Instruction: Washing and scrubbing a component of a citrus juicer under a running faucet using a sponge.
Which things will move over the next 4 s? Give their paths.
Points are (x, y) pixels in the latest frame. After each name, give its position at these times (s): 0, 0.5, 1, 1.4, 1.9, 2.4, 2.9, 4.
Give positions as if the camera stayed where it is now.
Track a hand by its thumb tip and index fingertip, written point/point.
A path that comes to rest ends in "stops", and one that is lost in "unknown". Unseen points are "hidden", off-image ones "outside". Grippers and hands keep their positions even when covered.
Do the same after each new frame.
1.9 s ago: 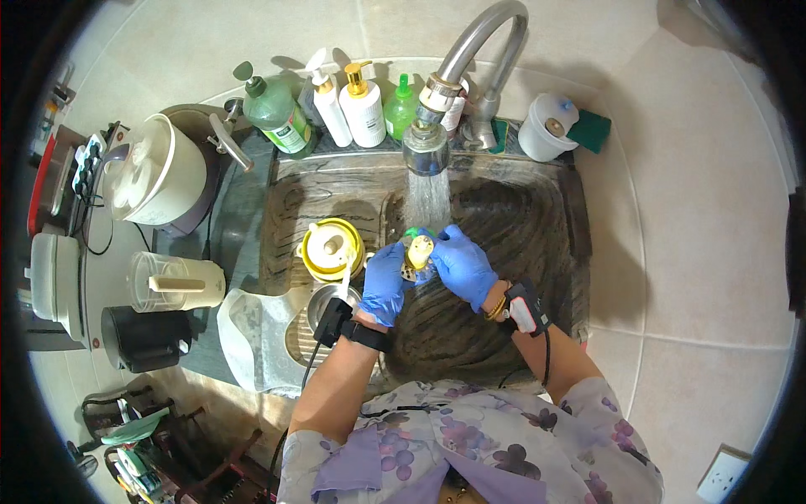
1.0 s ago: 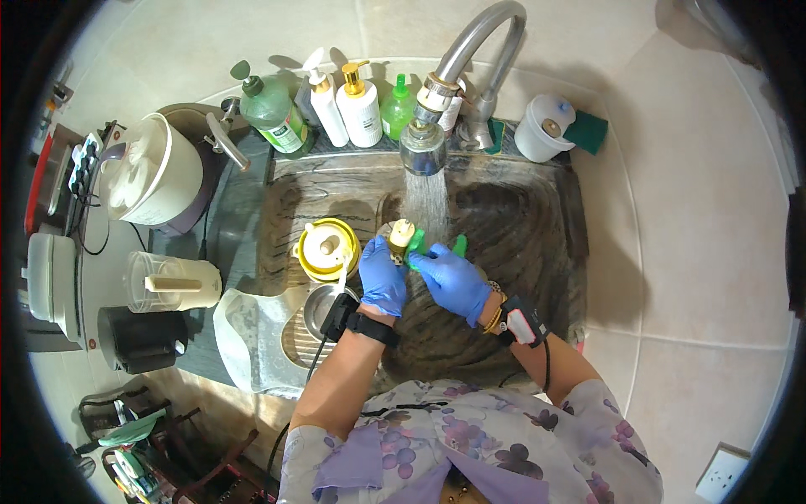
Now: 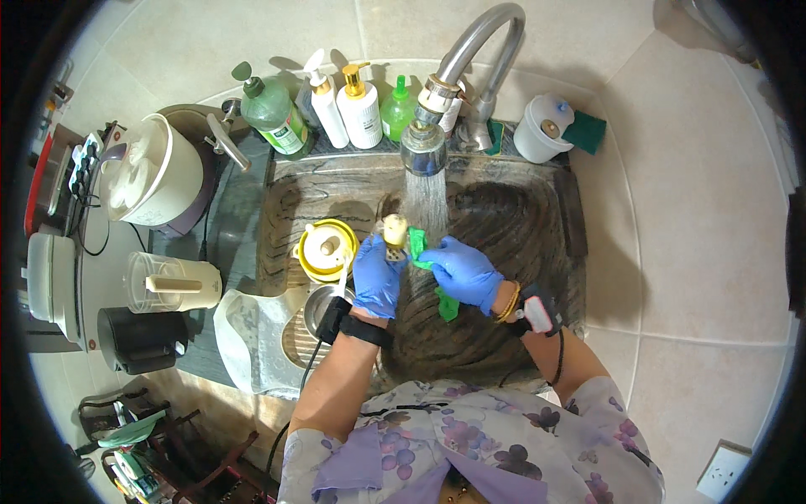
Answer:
yellow juicer shaft with perforated metal disc: (394, 233) (405, 238) (407, 239) stops
bright green scrubbing cloth: (422, 255) (453, 270) (456, 267) (446, 274) stops
right hand: (437, 262)/(428, 252) (425, 241)/(429, 233) (435, 242)/(433, 239) stops

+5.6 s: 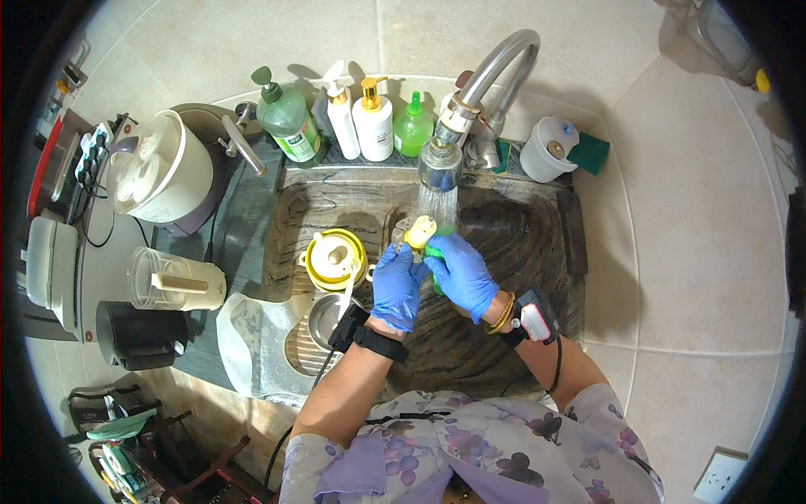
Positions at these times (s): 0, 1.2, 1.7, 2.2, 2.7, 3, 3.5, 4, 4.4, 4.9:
yellow juicer shaft with perforated metal disc: (419, 234) (425, 253) (424, 248) (436, 248) stops
bright green scrubbing cloth: (433, 252) (446, 230) (449, 266) (460, 260) (456, 264) (461, 256) stops
left hand: (406, 245)/(410, 239) (404, 253)/(408, 239) (406, 251)/(410, 237) (419, 241)/(421, 240) (419, 236)/(426, 243) (422, 235)/(425, 239) stops
right hand: (430, 261)/(431, 248) (456, 220)/(447, 204) (448, 231)/(445, 223) (436, 266)/(443, 237) (438, 262)/(444, 238) (442, 256)/(448, 232) stops

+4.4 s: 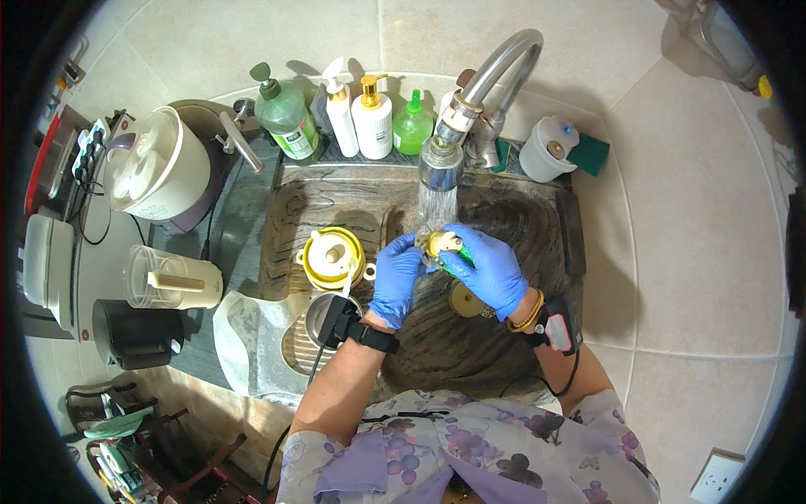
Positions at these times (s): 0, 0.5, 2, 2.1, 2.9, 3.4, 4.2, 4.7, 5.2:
yellow juicer shaft with perforated metal disc: (440, 244) (437, 244) (433, 236) (433, 236) (433, 235) (432, 235) (434, 233) (435, 230) (444, 214)
bright green scrubbing cloth: (463, 256) (461, 255) (450, 260) (450, 261) (448, 263) (446, 266) (449, 263) (449, 261) (455, 253)
right hand: (445, 256)/(449, 230) (443, 256)/(449, 230) (443, 249)/(455, 228) (442, 248)/(455, 228) (442, 248)/(453, 230) (442, 245)/(455, 229) (445, 246)/(459, 226) (446, 243)/(460, 225) (455, 225)/(468, 208)

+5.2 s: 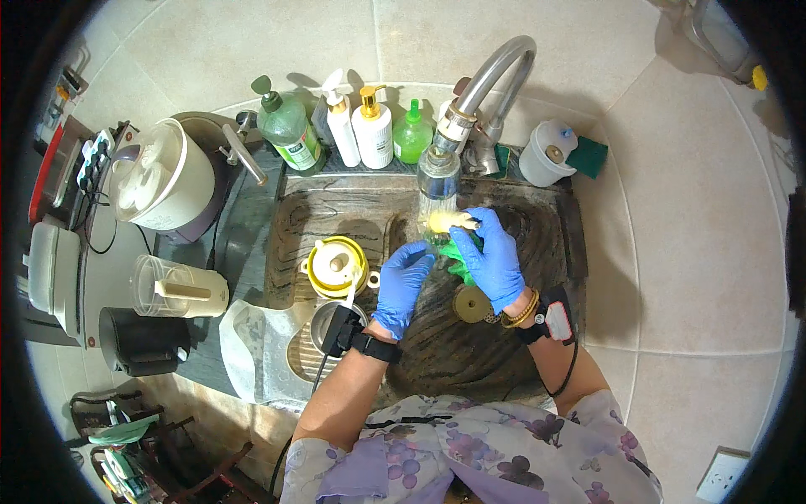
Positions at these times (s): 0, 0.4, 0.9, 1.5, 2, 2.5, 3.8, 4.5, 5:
yellow juicer shaft with perforated metal disc: (445, 222) (434, 236) (440, 238) (441, 245) (439, 248) (439, 251) (454, 239) stops
bright green scrubbing cloth: (456, 260) (448, 280) (450, 274) (454, 286) (450, 296) (454, 310) (458, 260) stops
left hand: (430, 256)/(430, 249) (427, 250)/(429, 243) (432, 258)/(434, 248) (429, 267)/(427, 257) (419, 282)/(418, 266) (412, 276)/(415, 257) (436, 246)/(438, 239) (429, 244)/(430, 244) (430, 245)/(430, 243)
right hand: (455, 232)/(469, 214) (442, 253)/(459, 235) (447, 254)/(466, 238) (450, 259)/(470, 244) (451, 265)/(473, 250) (447, 268)/(472, 252) (464, 258)/(477, 236) stops

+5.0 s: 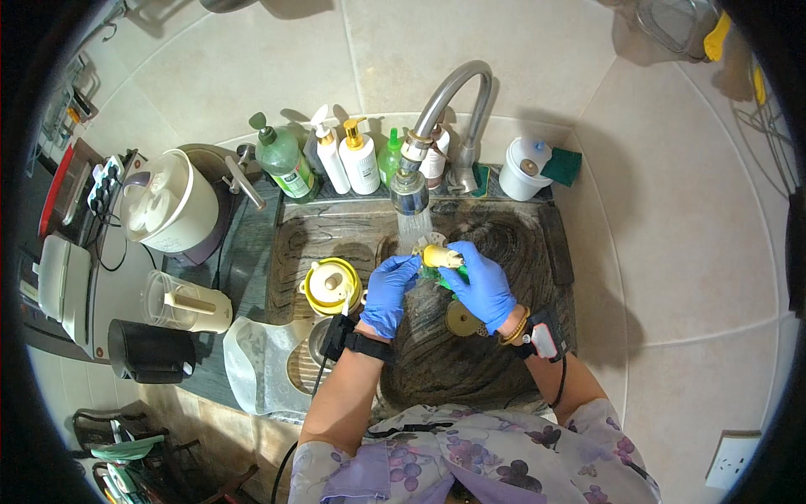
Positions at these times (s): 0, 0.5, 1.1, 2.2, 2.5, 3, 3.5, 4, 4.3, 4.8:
yellow juicer shaft with perforated metal disc: (435, 256) (429, 265) (431, 264) (414, 264) (400, 272) (406, 277) (390, 264) (390, 265) (393, 264) (408, 272)
bright green scrubbing cloth: (437, 276) (448, 285) (448, 283) (443, 293) (464, 275) (439, 275) (434, 296) (437, 277) (428, 285) (432, 281)
left hand: (414, 259)/(414, 258) (413, 257)/(415, 258) (414, 260)/(417, 257) (398, 267)/(408, 264) (385, 269)/(400, 264) (395, 271)/(409, 263) (373, 264)/(390, 257) (380, 269)/(396, 259) (383, 268)/(397, 256) (399, 273)/(407, 262)
right hand: (445, 270)/(455, 249) (437, 285)/(442, 259) (437, 283)/(442, 260) (438, 283)/(444, 258) (465, 265)/(461, 243) (440, 263)/(436, 247) (433, 291)/(428, 285) (443, 249)/(432, 248) (437, 269)/(428, 257) (443, 263)/(437, 247)

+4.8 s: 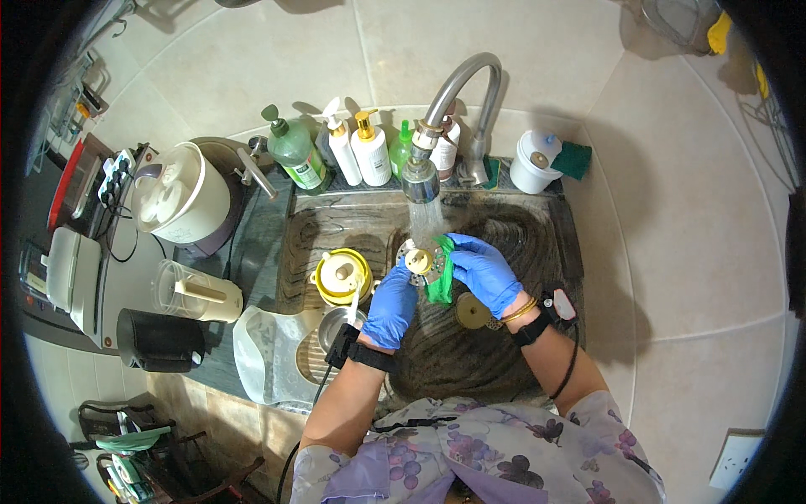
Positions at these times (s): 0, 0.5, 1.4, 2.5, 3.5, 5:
yellow juicer shaft with perforated metal disc: (418, 262) (408, 257) (398, 255) (413, 252) (428, 269) (424, 275)
bright green scrubbing cloth: (442, 271) (436, 287) (451, 259) (450, 260) (459, 254) (474, 250)
left hand: (409, 264)/(417, 253) (398, 261)/(409, 252) (386, 255)/(393, 246) (404, 256)/(418, 249) (409, 262)/(424, 264) (414, 276)/(422, 265)
right hand: (453, 254)/(447, 238) (438, 280)/(432, 259) (465, 235)/(463, 233) (452, 235)/(450, 241) (460, 232)/(449, 229) (486, 223)/(467, 218)

